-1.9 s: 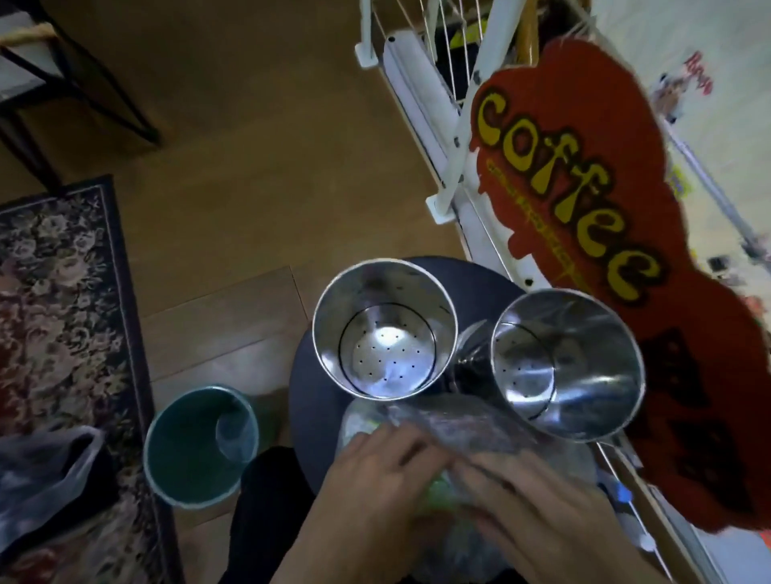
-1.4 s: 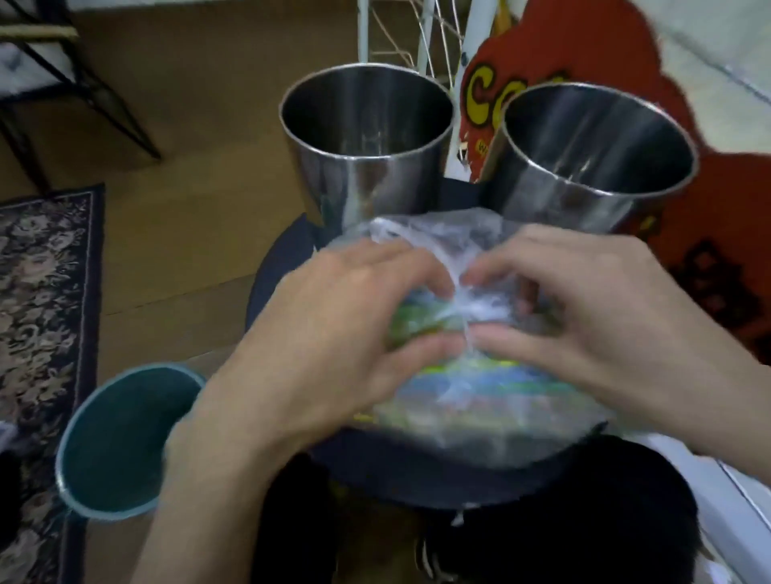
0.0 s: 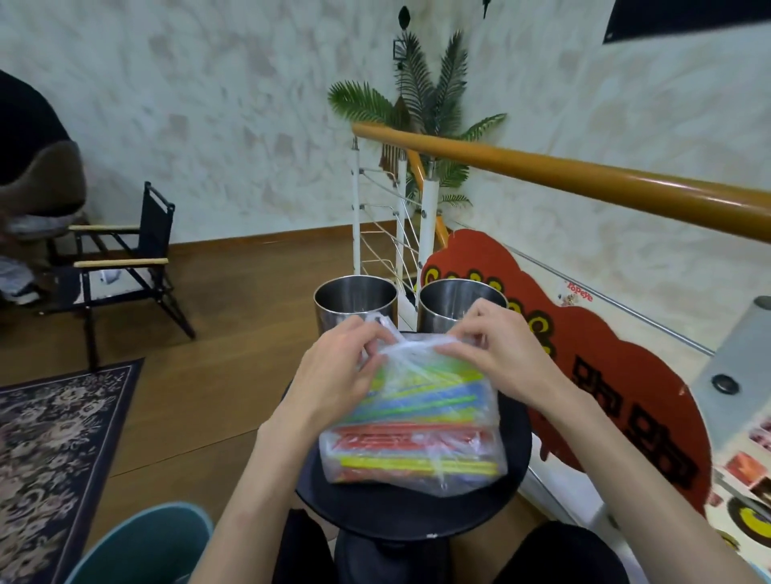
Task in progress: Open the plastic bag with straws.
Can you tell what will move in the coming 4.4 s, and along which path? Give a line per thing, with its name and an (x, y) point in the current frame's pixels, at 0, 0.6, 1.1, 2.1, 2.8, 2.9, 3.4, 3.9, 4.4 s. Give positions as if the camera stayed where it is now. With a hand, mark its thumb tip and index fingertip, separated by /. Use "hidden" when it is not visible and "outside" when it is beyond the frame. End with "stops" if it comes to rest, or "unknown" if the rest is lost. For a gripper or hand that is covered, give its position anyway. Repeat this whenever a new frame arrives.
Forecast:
plastic bag of mostly green and blue straws: (416, 383) (404, 374) (392, 373) (401, 377) (318, 394) (325, 395) (416, 431) (408, 457) (400, 494)
translucent plastic bag for red and yellow straws: (413, 460) (413, 460) (413, 460) (413, 460) (426, 462) (445, 461) (601, 416) (410, 366) (413, 401)
bunch of mostly red and yellow straws: (413, 452) (413, 452) (413, 452) (413, 452) (418, 463) (437, 464) (593, 415) (406, 369) (413, 415)
left hand: (381, 355)/(393, 344) (393, 344)/(369, 356) (314, 310)/(296, 339) (403, 365)/(391, 337) (318, 378)/(297, 368) (325, 377)/(303, 367) (416, 423)/(398, 382) (368, 437)/(308, 342) (393, 387)/(385, 370)
right hand: (435, 346)/(443, 348) (446, 345)/(430, 316) (511, 312)/(497, 313) (494, 345)/(483, 333) (429, 470)/(440, 422) (449, 472)/(464, 429) (591, 420)/(633, 415) (424, 375)/(454, 353) (413, 404)/(415, 338)

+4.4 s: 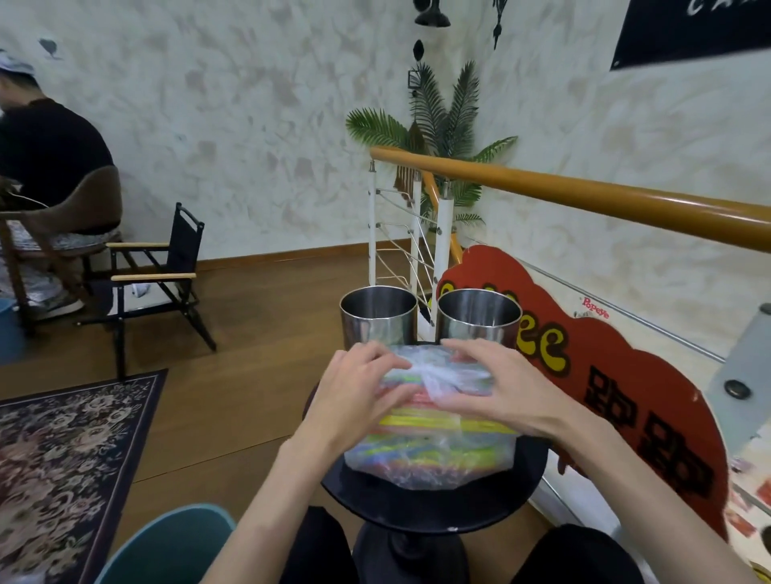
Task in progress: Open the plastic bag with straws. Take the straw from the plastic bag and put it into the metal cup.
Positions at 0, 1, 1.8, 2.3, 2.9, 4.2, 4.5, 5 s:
translucent plastic bag for red and yellow straws: (436, 395) (432, 393) (437, 391) (442, 402) (454, 408) (435, 330) (425, 328) (405, 332)
bunch of mostly red and yellow straws: (436, 407) (435, 408) (440, 413) (446, 414) (452, 422) (430, 352) (420, 348) (404, 346)
left hand: (418, 383)/(408, 369) (367, 375)/(375, 362) (356, 359)/(382, 333) (409, 383)/(390, 356) (431, 430)/(422, 347) (452, 350)/(425, 325) (455, 339)/(437, 306) (433, 342)/(416, 309)
right hand: (436, 398)/(436, 340) (474, 356)/(485, 361) (517, 344)/(497, 330) (499, 362)/(502, 365) (487, 407)/(525, 398) (470, 353)/(476, 315) (468, 313)/(476, 292) (451, 300)/(440, 276)

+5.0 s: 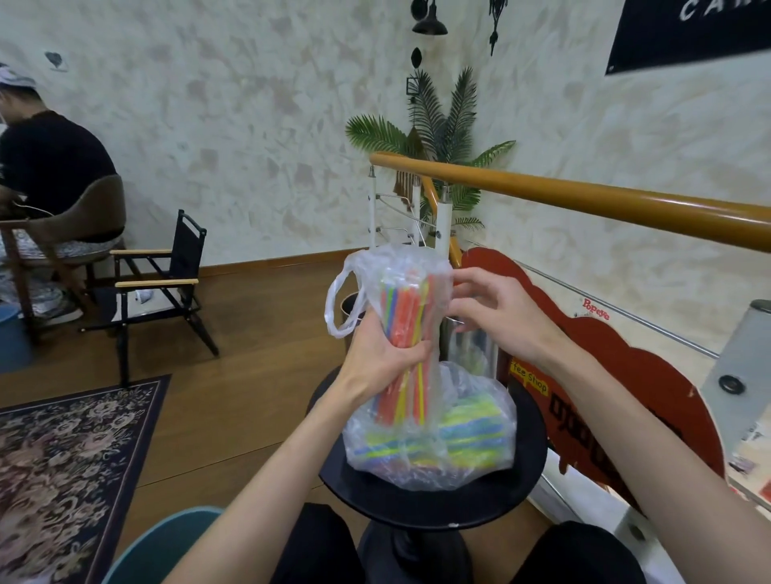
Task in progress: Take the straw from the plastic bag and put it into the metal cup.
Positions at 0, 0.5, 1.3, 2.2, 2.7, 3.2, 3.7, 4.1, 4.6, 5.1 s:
translucent plastic bag for red and yellow straws: (404, 331) (400, 334) (401, 334) (402, 338) (398, 343) (405, 357) (407, 373) (400, 384) (390, 396) (376, 384)
left hand: (432, 342)/(415, 310) (432, 348)/(399, 295) (434, 348)/(398, 299) (432, 356)/(396, 300) (424, 359)/(389, 307) (423, 354)/(390, 306) (414, 353)/(389, 311) (417, 360)/(391, 313) (384, 385)/(400, 337) (381, 357)/(398, 320)
right hand: (449, 300)/(438, 277) (452, 263)/(452, 265) (437, 267)/(439, 253) (423, 281)/(433, 273) (442, 319)/(453, 327) (427, 291)/(434, 273) (454, 335)/(450, 328) (425, 346)/(429, 357) (437, 352)/(427, 324) (374, 375)/(385, 321)

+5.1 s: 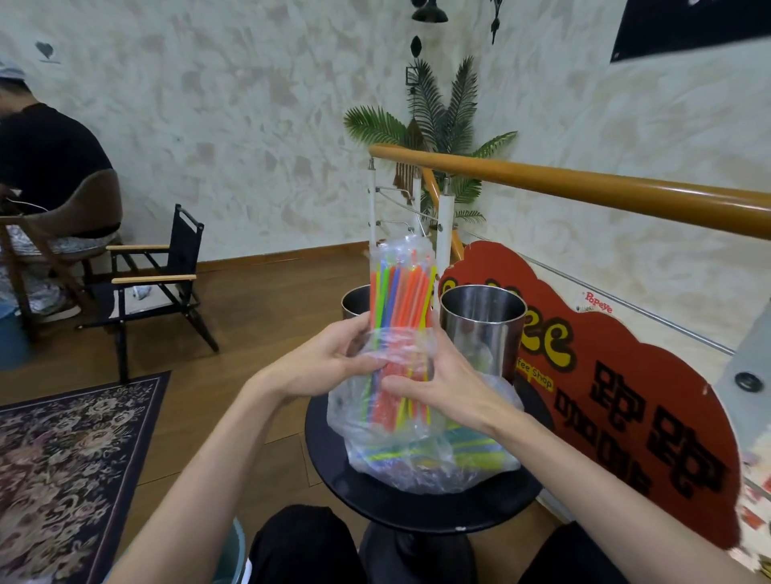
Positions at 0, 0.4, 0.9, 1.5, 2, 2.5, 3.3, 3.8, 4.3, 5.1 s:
translucent plastic bag for red and yellow straws: (379, 385) (396, 378) (483, 366) (579, 372) (594, 357) (585, 335) (559, 306) (548, 305) (555, 304) (532, 288)
bunch of mostly red and yellow straws: (401, 335) (423, 324) (507, 308) (576, 311) (553, 304) (531, 296) (521, 292) (514, 290) (518, 292) (497, 294)
left hand: (384, 357)/(401, 318) (385, 349)/(399, 317) (468, 326)/(472, 338) (548, 344)/(537, 346) (490, 308)/(485, 300) (496, 310)/(488, 234) (484, 306)/(478, 290) (481, 305)/(466, 306) (482, 304)/(470, 296) (476, 306)/(469, 306)
right hand: (377, 376)/(388, 318) (401, 374)/(411, 325) (468, 344)/(465, 313) (549, 346)/(557, 335) (557, 336)/(554, 311) (545, 326)/(534, 302) (517, 299)/(497, 276) (506, 293)/(488, 273) (513, 286)/(507, 268) (507, 278)/(496, 241)

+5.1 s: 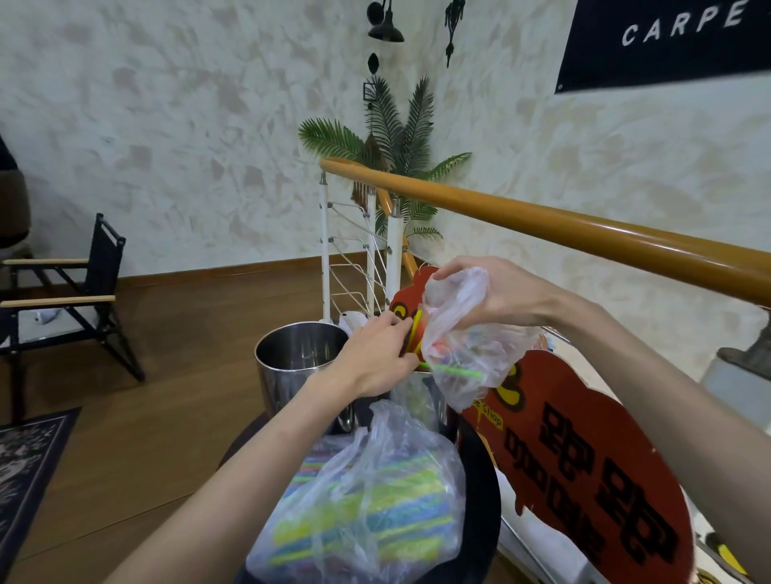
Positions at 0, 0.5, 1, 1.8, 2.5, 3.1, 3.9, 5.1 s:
plastic bag of mostly green and blue straws: (361, 503) (361, 503) (361, 503) (361, 503) (368, 496) (454, 545) (529, 492) (384, 482)
translucent plastic bag for red and yellow straws: (472, 337) (504, 311) (592, 335) (322, 470) (253, 489) (308, 513) (368, 498) hidden
bunch of mostly red and yellow straws: (434, 343) (427, 342) (425, 389) stops
left hand: (413, 353)/(406, 352) (413, 361)/(410, 349) (413, 374)/(396, 317) (306, 455)/(334, 398) (263, 457)/(290, 485) (306, 480)/(307, 506) (381, 492)/(363, 458) (306, 452)/(302, 460)
right hand: (444, 327)/(434, 280) (485, 284)/(478, 253) (590, 283)/(590, 274) (299, 573)/(337, 417) (347, 479)/(351, 431) (432, 548)/(434, 525) (509, 463)/(553, 453) (397, 475)/(387, 410)

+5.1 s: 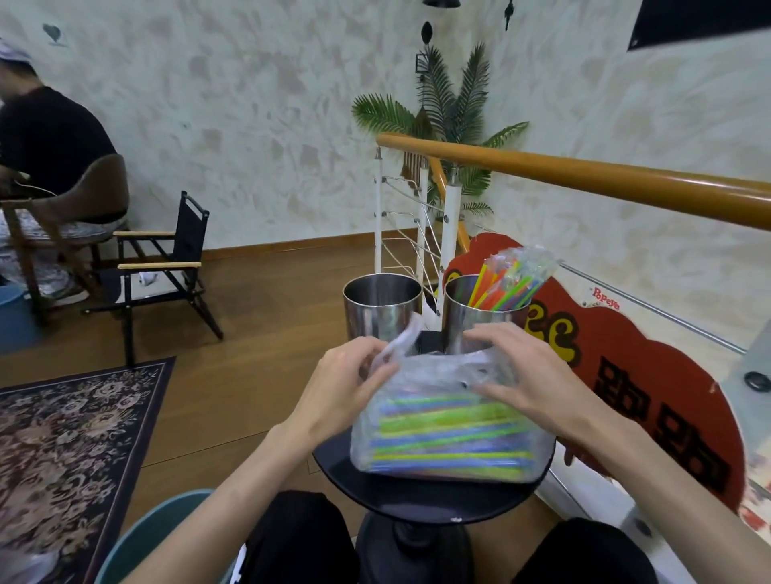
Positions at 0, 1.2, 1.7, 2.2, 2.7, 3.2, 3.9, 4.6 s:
plastic bag of mostly green and blue straws: (443, 419) (445, 382) (418, 376) (408, 374) (402, 382) (401, 381) (396, 376) (399, 374)
left hand: (396, 362)/(394, 367) (452, 373)/(433, 358) (436, 371)/(419, 331) (437, 382)/(416, 343) (447, 387)/(415, 341) (447, 390)/(416, 343) (426, 378)/(410, 349) (428, 372)/(399, 334)
right hand: (469, 387)/(461, 336) (455, 306)/(449, 268) (459, 285)/(451, 286) (440, 303)/(438, 291) (436, 340)/(437, 328) (429, 375)/(432, 370) (436, 329)/(438, 334) (441, 343)/(436, 305)

